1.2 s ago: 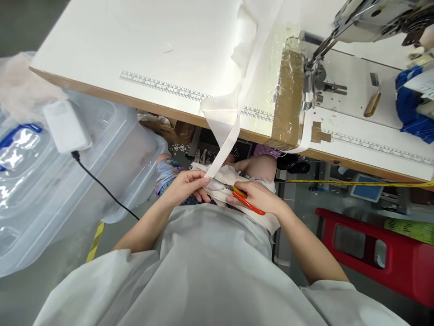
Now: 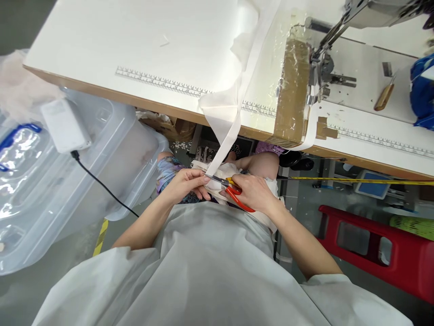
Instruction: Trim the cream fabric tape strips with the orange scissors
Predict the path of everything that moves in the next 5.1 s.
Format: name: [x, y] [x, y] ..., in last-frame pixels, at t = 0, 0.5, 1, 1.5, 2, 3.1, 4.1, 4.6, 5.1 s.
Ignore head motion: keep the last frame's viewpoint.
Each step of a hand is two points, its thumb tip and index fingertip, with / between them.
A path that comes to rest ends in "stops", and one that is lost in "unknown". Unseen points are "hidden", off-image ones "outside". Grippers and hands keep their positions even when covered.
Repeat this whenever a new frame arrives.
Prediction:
orange-handled scissors: [231, 188] [254, 192] [260, 191] [249, 194] [241, 189] [238, 190] [236, 190] [239, 178] [384, 213]
cream fabric strip: [231, 101] [234, 97] [230, 97] [205, 178] [216, 179] [214, 181] [215, 182] [217, 175] [274, 205]
left hand: [212, 179]/[207, 186] [206, 174]/[206, 168] [202, 142]/[203, 146] [212, 184]/[211, 184] [218, 177]/[216, 181] [216, 173]/[210, 182] [215, 176]/[210, 184] [213, 164]/[208, 161] [195, 66]/[194, 72]
right hand: [222, 190]/[235, 191] [240, 193]/[258, 196] [245, 194]/[255, 197] [235, 198]/[246, 201] [230, 196]/[246, 195] [224, 195]/[244, 197] [223, 191]/[242, 194] [223, 178]/[231, 179] [339, 208]/[332, 212]

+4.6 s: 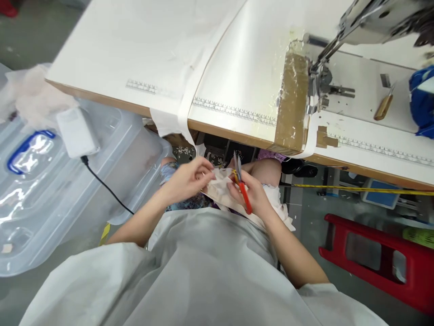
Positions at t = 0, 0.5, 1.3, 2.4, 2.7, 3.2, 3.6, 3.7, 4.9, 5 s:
orange-handled scissors: [241, 184] [388, 223] [246, 205] [239, 198] [238, 197] [235, 196] [250, 198] [249, 197] [247, 199] [245, 199]
cream fabric strip: [218, 181] [276, 213] [231, 201] [230, 202] [229, 201] [224, 198] [228, 193] [228, 192] hidden hidden
cream fabric strip: [182, 98] [186, 99] [230, 110] [232, 114] [231, 112] [233, 110] [233, 110] [233, 110] [220, 188] [220, 190]
left hand: [215, 170]/[211, 167] [199, 78]/[198, 83] [217, 188]/[213, 193] [216, 184]/[211, 191] [215, 184]/[211, 190] [215, 184]/[210, 191] [213, 180]/[214, 181] [209, 177]/[210, 175] [220, 190]/[215, 193] [221, 189]/[217, 193]
right hand: [225, 184]/[233, 185] [341, 216]/[335, 221] [236, 213]/[253, 213] [227, 201]/[248, 202] [228, 199]/[246, 202] [226, 196]/[243, 200] [237, 199]/[255, 201] [237, 200]/[255, 202] [235, 205]/[250, 207] [234, 205]/[248, 207]

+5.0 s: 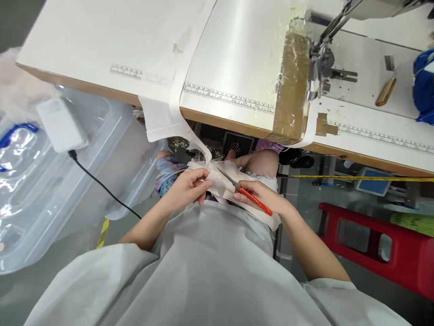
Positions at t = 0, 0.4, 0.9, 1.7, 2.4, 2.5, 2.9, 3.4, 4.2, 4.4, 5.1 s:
orange-handled scissors: [243, 191] [238, 192] [237, 191] [234, 190] [236, 186] [239, 187] [237, 190] [235, 193] [308, 190] [383, 215] outside
cream fabric strip: [217, 183] [214, 183] [212, 183] [213, 185] [215, 183] [215, 184] [217, 188] [216, 188] [239, 169] [280, 189] [336, 227]
cream fabric strip: [170, 91] [170, 91] [170, 91] [170, 91] [170, 91] [170, 91] [170, 91] [170, 91] [169, 73] [176, 75] [206, 84]
left hand: [218, 181]/[214, 186] [215, 174]/[210, 182] [213, 174]/[208, 182] [214, 176]/[208, 185] [216, 176]/[211, 184] [215, 176]/[211, 184] [217, 178]/[211, 188] [217, 178]/[209, 189] [186, 71]/[178, 77] unknown
right hand: [231, 197]/[246, 199] [226, 199]/[242, 200] [224, 197]/[244, 198] [223, 193]/[242, 194] [224, 190]/[242, 191] [226, 191]/[244, 191] [229, 191]/[245, 192] [224, 198]/[243, 201] [288, 184]/[286, 186] [363, 207]/[343, 203] outside/[410, 268]

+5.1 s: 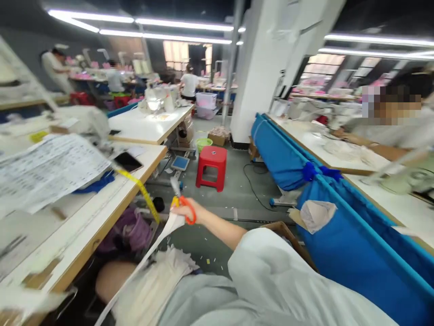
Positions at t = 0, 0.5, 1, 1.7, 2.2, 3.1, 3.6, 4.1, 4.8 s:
orange-handled scissors: [181, 203] [162, 258] outside outside outside outside outside outside outside
cream fabric strip: [146, 258] outside outside outside outside outside hidden hidden hidden
right hand: [169, 210]/[177, 210] [155, 279]/[167, 271] outside outside outside outside outside unknown

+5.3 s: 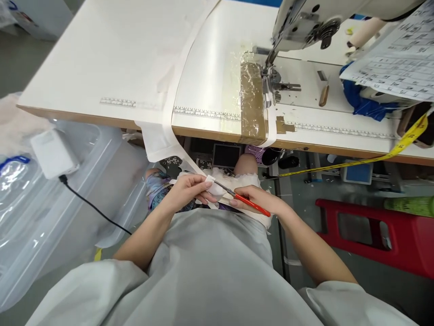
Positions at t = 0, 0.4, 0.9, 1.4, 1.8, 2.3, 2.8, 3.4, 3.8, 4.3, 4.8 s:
orange-handled scissors: [239, 197] [237, 198] [235, 199] [230, 197] [235, 193] [261, 179] [389, 225] [248, 211] [228, 200] [227, 197] [222, 196]
cream fabric strip: [214, 189] [215, 192] [214, 190] [214, 194] [214, 187] [223, 182] [281, 207] [225, 196] [214, 200] [211, 199] [208, 198]
cream fabric strip: [161, 113] [161, 113] [161, 113] [161, 113] [161, 113] [165, 110] [174, 100] [206, 118] stops
left hand: [216, 182]/[212, 191] [215, 183]/[210, 192] [214, 184]/[208, 192] [213, 184]/[205, 193] [213, 184]/[208, 191] [174, 128]/[165, 118] [171, 90]/[167, 100] [207, 192]/[205, 194] [203, 191]/[200, 197] [200, 190]/[198, 196] [200, 191]/[196, 197]
right hand: [228, 205]/[245, 205] [225, 204]/[245, 203] [224, 202]/[245, 203] [219, 199]/[236, 201] [221, 198]/[233, 200] [242, 181]/[245, 180] [355, 217]/[349, 224] [236, 217]/[248, 218] [218, 210]/[235, 205] [215, 203]/[234, 201] [212, 201]/[229, 199]

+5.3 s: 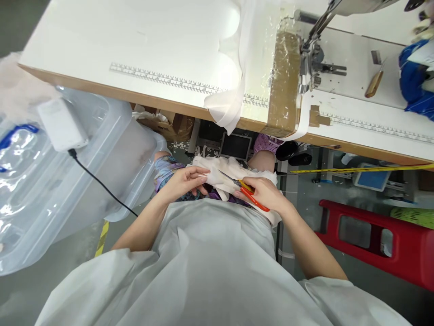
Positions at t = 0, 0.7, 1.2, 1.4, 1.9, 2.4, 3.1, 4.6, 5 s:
orange-handled scissors: [245, 190] [267, 193] [258, 193] [254, 193] [249, 192] [248, 191] [245, 190] [398, 232] [386, 245]
cream fabric strip: [229, 95] [181, 159] [231, 180] [233, 185] [228, 184] [228, 183] [229, 183] [297, 198] [302, 206]
cream fabric strip: hidden [185, 86] [185, 86] [185, 86] [185, 86] [185, 86] [185, 86] hidden [230, 41]
left hand: [208, 178]/[207, 174] [186, 170]/[185, 168] [235, 182]/[225, 190] [238, 180]/[229, 184] [232, 175]/[222, 182] stops
right hand: [232, 193]/[252, 193] [251, 195]/[260, 199] [246, 199]/[258, 202] [242, 200]/[255, 201] [237, 199]/[252, 202] [235, 195]/[255, 198] [231, 192]/[253, 195] [359, 216]/[364, 229] [351, 229]/[354, 245]

